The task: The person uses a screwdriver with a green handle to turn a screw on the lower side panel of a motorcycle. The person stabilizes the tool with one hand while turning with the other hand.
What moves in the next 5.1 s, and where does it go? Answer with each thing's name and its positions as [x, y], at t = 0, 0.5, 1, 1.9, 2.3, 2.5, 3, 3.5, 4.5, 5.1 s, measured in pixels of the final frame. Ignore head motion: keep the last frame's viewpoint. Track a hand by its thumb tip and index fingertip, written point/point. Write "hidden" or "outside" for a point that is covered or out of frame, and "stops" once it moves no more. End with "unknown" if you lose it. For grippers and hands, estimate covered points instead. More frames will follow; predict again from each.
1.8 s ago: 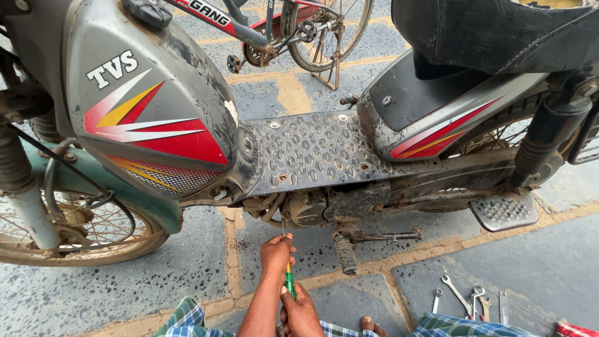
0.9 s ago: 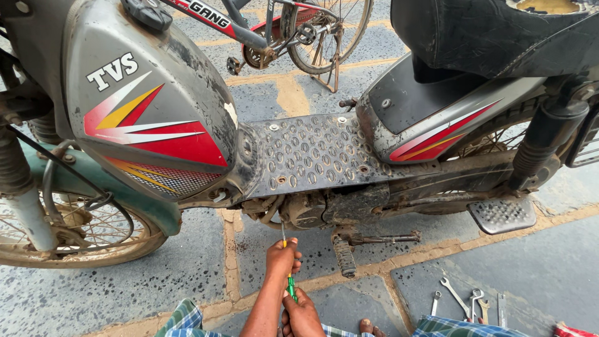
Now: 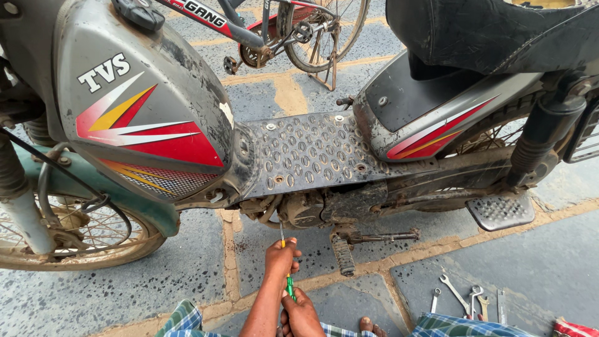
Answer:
green-handled screwdriver with yellow shaft: [287, 268] [288, 268] [288, 268] [288, 268] [288, 268] [288, 268] [289, 267] [288, 267] [292, 264] [292, 252]
right hand: [284, 291]/[281, 296] [283, 291]/[281, 294] [284, 291]/[281, 296] [285, 291]/[281, 295] [285, 291]/[281, 295] [285, 291]/[281, 294] [285, 291]/[281, 294] [286, 291]/[281, 293] [288, 287]/[282, 289] [290, 269]/[285, 275]

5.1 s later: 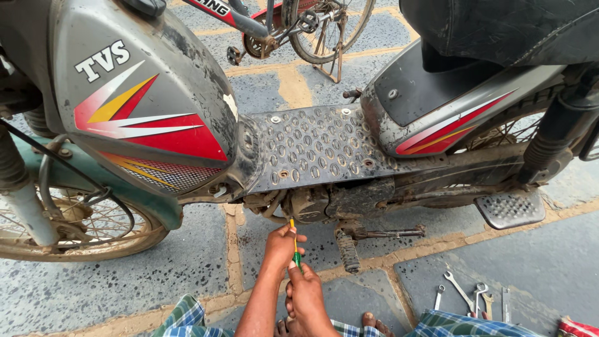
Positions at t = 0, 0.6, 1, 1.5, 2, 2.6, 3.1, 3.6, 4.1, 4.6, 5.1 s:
right hand: [292, 264]/[287, 270] [292, 272]/[291, 277] [290, 275]/[286, 282] [310, 258]/[313, 248] [308, 261]/[307, 247] [290, 271]/[300, 244] [301, 267]/[308, 261] [299, 270]/[292, 273] [299, 265]/[293, 265] [301, 268]/[288, 267] [299, 273]/[290, 274]

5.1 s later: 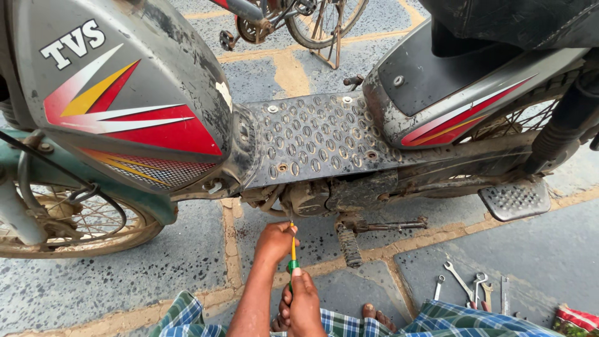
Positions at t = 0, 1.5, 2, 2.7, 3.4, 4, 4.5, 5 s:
green-handled screwdriver with yellow shaft: [293, 253] [301, 241] [313, 238] [305, 233] [303, 236] [300, 238] [300, 251] [320, 251]
left hand: [295, 227]/[293, 226] [302, 221]/[294, 206] [317, 218]/[319, 205] [305, 211]/[305, 203] [300, 217]/[298, 211] [302, 218]/[300, 216] [303, 232]/[306, 233] [320, 231]/[326, 233]
right hand: [297, 271]/[287, 272] [306, 253]/[300, 260] [304, 265]/[304, 254] [304, 254]/[300, 244] [310, 253]/[298, 250] [297, 261]/[303, 250] [295, 276]/[297, 266] [313, 279]/[322, 264]

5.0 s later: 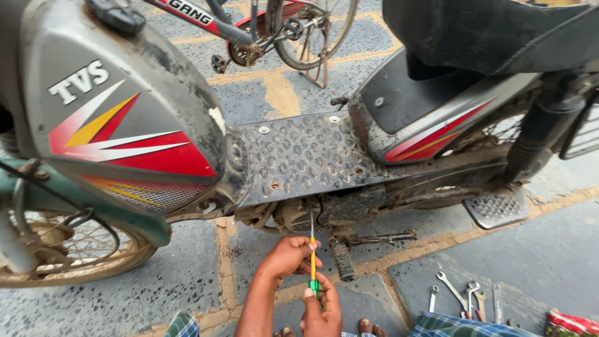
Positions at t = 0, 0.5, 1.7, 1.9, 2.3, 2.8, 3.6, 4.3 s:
green-handled screwdriver with yellow shaft: [313, 264] [320, 241] [321, 249] [321, 250] [324, 249] [327, 248] [327, 248] [320, 252]
left hand: [312, 244]/[318, 246] [309, 230]/[310, 223] [319, 234]/[322, 224] [319, 235]/[324, 226] [323, 237]/[326, 224] [325, 238]/[326, 224] [319, 221]/[320, 213] [315, 227]/[317, 214]
right hand: [307, 293]/[316, 277] [328, 262]/[325, 245] [324, 266]/[322, 251] [321, 270]/[324, 255] [323, 270]/[330, 253] [326, 272]/[333, 256] [328, 271]/[336, 254] [319, 277]/[324, 262]

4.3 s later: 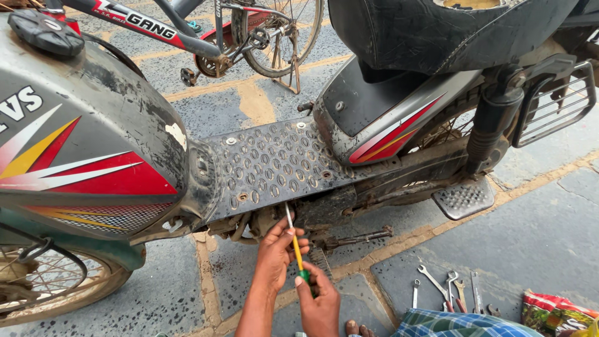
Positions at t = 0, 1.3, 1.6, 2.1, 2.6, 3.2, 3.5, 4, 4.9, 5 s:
green-handled screwdriver with yellow shaft: [298, 255] [271, 257] [281, 250] [272, 249] [267, 249] [257, 258] [268, 253] [269, 260] [261, 260] [260, 262]
left hand: [291, 230]/[293, 217] [262, 226]/[261, 223] [264, 228]/[265, 223] [261, 230]/[264, 227] [259, 227]/[262, 224] [253, 229]/[258, 227] [259, 235]/[260, 229] [254, 236]/[261, 240] [244, 241]/[250, 235] [241, 243]/[247, 237]
right hand: [298, 280]/[302, 264] [273, 289]/[284, 278] [285, 273]/[289, 261] [282, 265]/[279, 259] [273, 269]/[270, 260] [262, 277]/[257, 267] [274, 275]/[274, 259] [278, 278]/[277, 268] [273, 282]/[270, 260] [270, 283]/[267, 260]

